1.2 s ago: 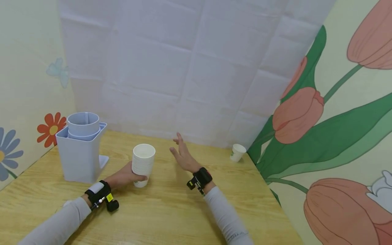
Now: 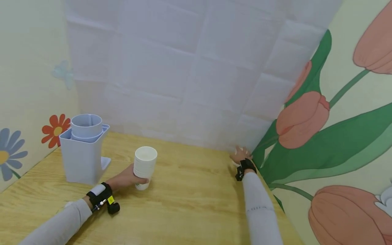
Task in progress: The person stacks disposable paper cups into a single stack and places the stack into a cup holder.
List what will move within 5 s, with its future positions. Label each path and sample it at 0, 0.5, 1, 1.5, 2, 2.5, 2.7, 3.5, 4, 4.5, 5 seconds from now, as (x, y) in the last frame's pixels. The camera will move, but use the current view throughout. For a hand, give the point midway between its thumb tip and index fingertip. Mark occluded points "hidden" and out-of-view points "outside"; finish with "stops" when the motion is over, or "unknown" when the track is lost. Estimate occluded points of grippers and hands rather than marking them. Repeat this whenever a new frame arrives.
white paper cup with green logo: (237, 157) (236, 158) (235, 162) (223, 165) (214, 168) (208, 175) (204, 177) (182, 166) (168, 142) (152, 145) (147, 151)
right hand: (242, 151) (243, 152) (241, 154) (230, 157) (219, 161) (211, 167) (207, 167) (187, 155) (181, 131) (160, 135) (150, 143)

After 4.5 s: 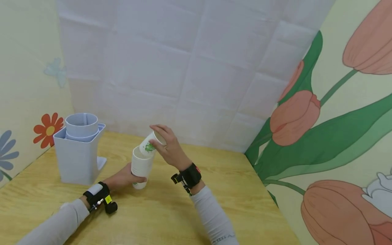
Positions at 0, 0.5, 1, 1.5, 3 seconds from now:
stack of white paper cups: (141, 167) (141, 168) (139, 168) (141, 167) (123, 106)
right hand: (158, 134) (148, 141) (143, 148) (157, 143) (142, 96)

